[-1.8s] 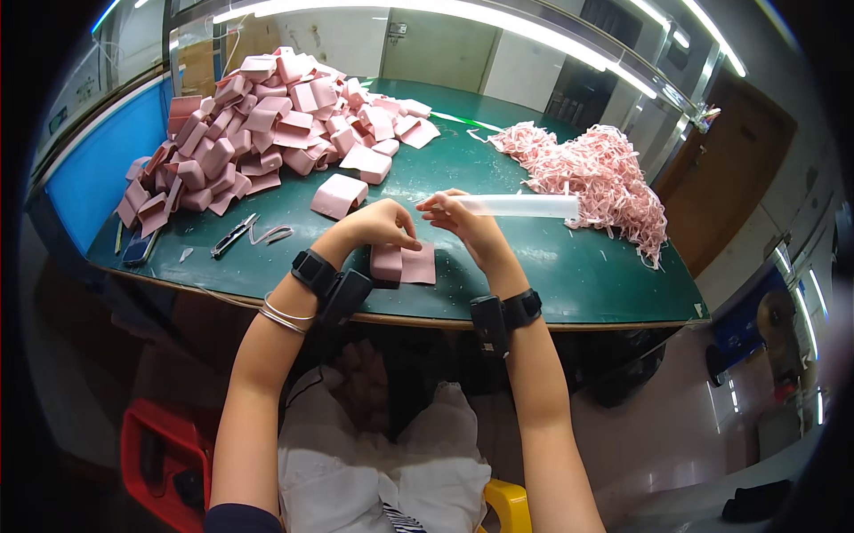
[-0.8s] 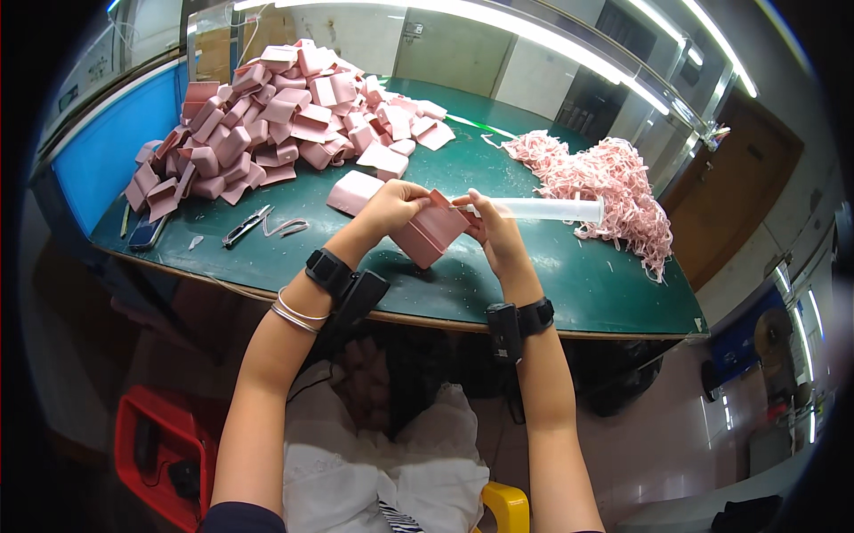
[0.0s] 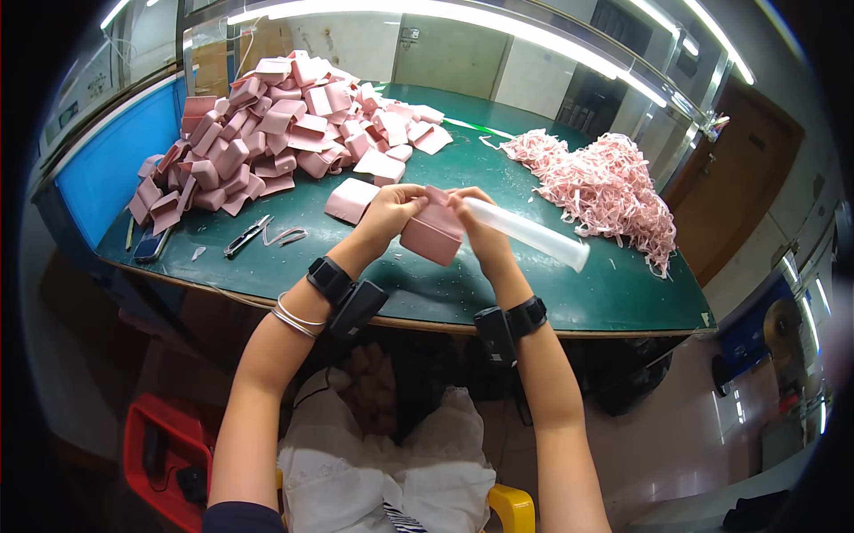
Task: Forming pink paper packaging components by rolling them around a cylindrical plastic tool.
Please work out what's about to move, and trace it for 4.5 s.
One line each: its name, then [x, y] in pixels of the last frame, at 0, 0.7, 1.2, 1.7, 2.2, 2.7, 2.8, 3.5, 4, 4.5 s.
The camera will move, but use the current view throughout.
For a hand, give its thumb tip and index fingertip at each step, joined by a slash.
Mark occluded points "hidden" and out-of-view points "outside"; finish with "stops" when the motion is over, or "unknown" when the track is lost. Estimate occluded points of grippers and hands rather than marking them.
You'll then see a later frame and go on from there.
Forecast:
translucent plastic tube tool: [524, 232] [519, 228] [500, 244] [540, 217] [520, 224] [546, 225] [549, 228] [538, 235] [514, 249] [529, 233]
pink case with flap: [435, 229] [424, 212] [440, 208] [438, 210] [443, 206] [427, 196] [429, 196] [436, 222] stops
left hand: [428, 200]/[440, 199] [410, 187]/[416, 185] [436, 204]/[431, 180] [429, 197]/[429, 174] [434, 201]/[431, 175] [417, 183]/[409, 165] [419, 184]/[413, 167] [444, 205]/[439, 195] [439, 209]/[437, 201] [430, 202]/[437, 194]
right hand: [456, 199]/[450, 205] [440, 219]/[436, 224] [441, 218]/[439, 215] [464, 201]/[454, 208] [448, 209]/[445, 213] [476, 193]/[460, 200] [479, 192]/[463, 201] [464, 198]/[453, 200] [451, 210]/[447, 205] [458, 200]/[449, 199]

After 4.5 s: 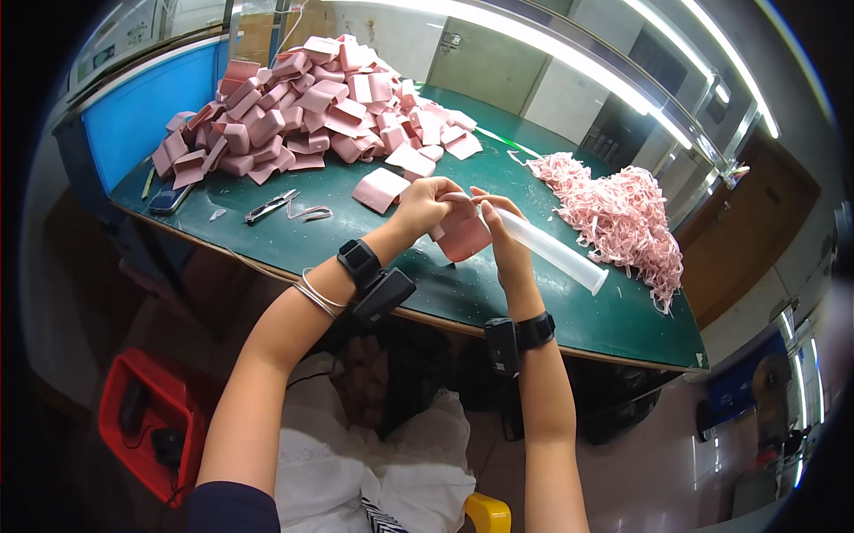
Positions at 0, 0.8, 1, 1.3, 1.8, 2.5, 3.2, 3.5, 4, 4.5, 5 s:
translucent plastic tube tool: [548, 248] [551, 240] [539, 234] [527, 233] [528, 236] [572, 244] [563, 237] [555, 234] [543, 242] [524, 237] [538, 233]
pink case with flap: [462, 231] [416, 400] [362, 401] hidden hidden hidden hidden hidden hidden hidden hidden
pink case with flap: [380, 189] [380, 189] [380, 189] [380, 189] [380, 189] [466, 230] [458, 232] [458, 233] [454, 230] [440, 215] [444, 214]
left hand: [456, 204]/[464, 198] [436, 380]/[436, 365] [380, 390]/[370, 384] [375, 369]/[371, 365] [431, 265]/[441, 257] [470, 204]/[475, 211] [462, 207]/[468, 209] [462, 209]/[471, 213] [459, 208]/[467, 211] [433, 189]/[437, 188] [439, 190]/[441, 188]
right hand: [486, 206]/[477, 203] [505, 204]/[502, 209] [494, 202]/[493, 207] [487, 204]/[486, 208] [485, 208]/[488, 211] [512, 194]/[501, 198] [500, 204]/[488, 210] [488, 207]/[481, 215] [482, 205]/[472, 212] [452, 225]/[445, 233] [463, 218]/[455, 228]

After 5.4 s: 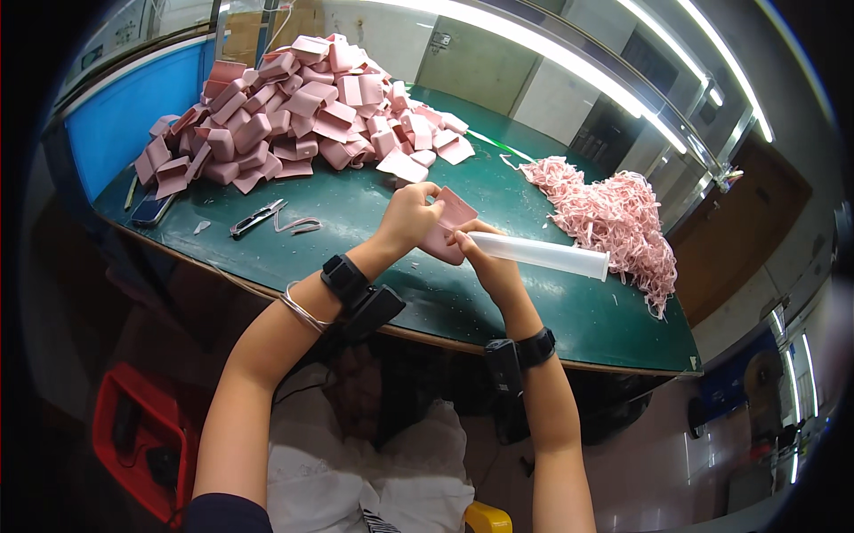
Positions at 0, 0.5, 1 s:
right hand: [462, 234]/[455, 245] [458, 233]/[454, 238] [481, 221]/[469, 224]

